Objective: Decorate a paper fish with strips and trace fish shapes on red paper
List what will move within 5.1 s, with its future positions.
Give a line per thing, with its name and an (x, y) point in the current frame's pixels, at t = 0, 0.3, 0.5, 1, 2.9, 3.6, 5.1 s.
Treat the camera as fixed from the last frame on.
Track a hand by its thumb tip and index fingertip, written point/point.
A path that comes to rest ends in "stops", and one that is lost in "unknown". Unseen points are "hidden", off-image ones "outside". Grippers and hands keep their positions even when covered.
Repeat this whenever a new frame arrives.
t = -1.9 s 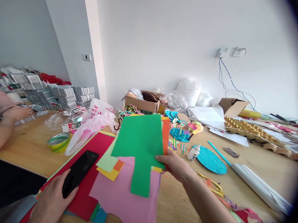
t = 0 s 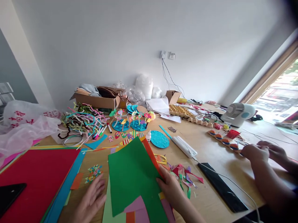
bundle of cut colored paper sheets: (135, 189) (133, 187) (128, 181) (144, 176) (170, 166) stops
left hand: (101, 198)/(103, 177) (101, 176)/(101, 164) (104, 175)/(103, 170) (118, 179)/(120, 171) unknown
right hand: (157, 180)/(151, 172) (158, 178)/(153, 171) (155, 177)/(149, 166) (173, 167)/(167, 157) (162, 157)/(159, 159) outside outside

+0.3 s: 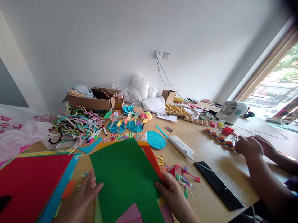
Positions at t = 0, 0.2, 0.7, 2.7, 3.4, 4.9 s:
bundle of cut colored paper sheets: (128, 192) (122, 186) (139, 180) (166, 167) stops
left hand: (93, 182)/(95, 169) (97, 181)/(97, 175) (112, 185)/(115, 175) unknown
right hand: (153, 181)/(149, 173) (150, 180)/(145, 169) (168, 169)/(163, 158) (158, 159)/(155, 161) outside outside

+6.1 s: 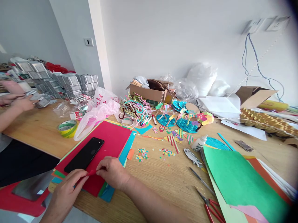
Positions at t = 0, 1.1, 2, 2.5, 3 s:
red paper sheet: (100, 155) (103, 153) (162, 191) outside outside
left hand: (87, 177)/(87, 175) (83, 162)/(81, 148) (87, 160)/(83, 148) (173, 191)/(192, 201) (181, 164)/(183, 152)

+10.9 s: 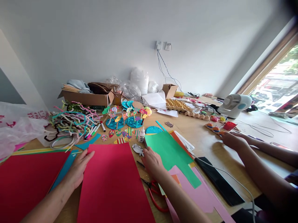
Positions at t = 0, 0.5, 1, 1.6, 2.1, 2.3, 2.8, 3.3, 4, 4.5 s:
red paper sheet: (113, 185) (113, 185) (111, 191) stops
white paper fish template: (138, 149) (138, 148) (109, 204) outside stops
gray pen: (141, 165) (141, 165) (141, 165) (141, 165) (141, 165) (139, 161) (127, 187) (108, 212) (102, 222) (101, 221)
left hand: (95, 151)/(95, 148) (94, 154)/(97, 143) (91, 154)/(100, 144) (91, 197)/(104, 187) outside/(101, 211) outside/(103, 215) outside/(102, 214) outside outside/(93, 221) outside/(95, 222)
right hand: (143, 158)/(143, 157) (143, 154)/(143, 155) (124, 206)/(125, 203) (120, 219)/(121, 211) (150, 167)/(147, 170) (145, 163)/(144, 165) (132, 194)/(131, 192) outside/(113, 219) outside (112, 222)/outside

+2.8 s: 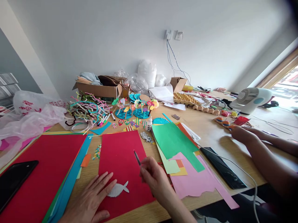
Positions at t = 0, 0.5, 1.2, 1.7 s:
gray pen: (138, 160) (121, 178) (116, 187) (115, 187)
left hand: (105, 207)/(117, 182) (94, 215)/(108, 187) (100, 206)/(110, 186) (106, 204)/(112, 187)
right hand: (142, 167)/(141, 166) (129, 193)/(125, 186) (126, 191)/(124, 192) (125, 189)/(124, 190)

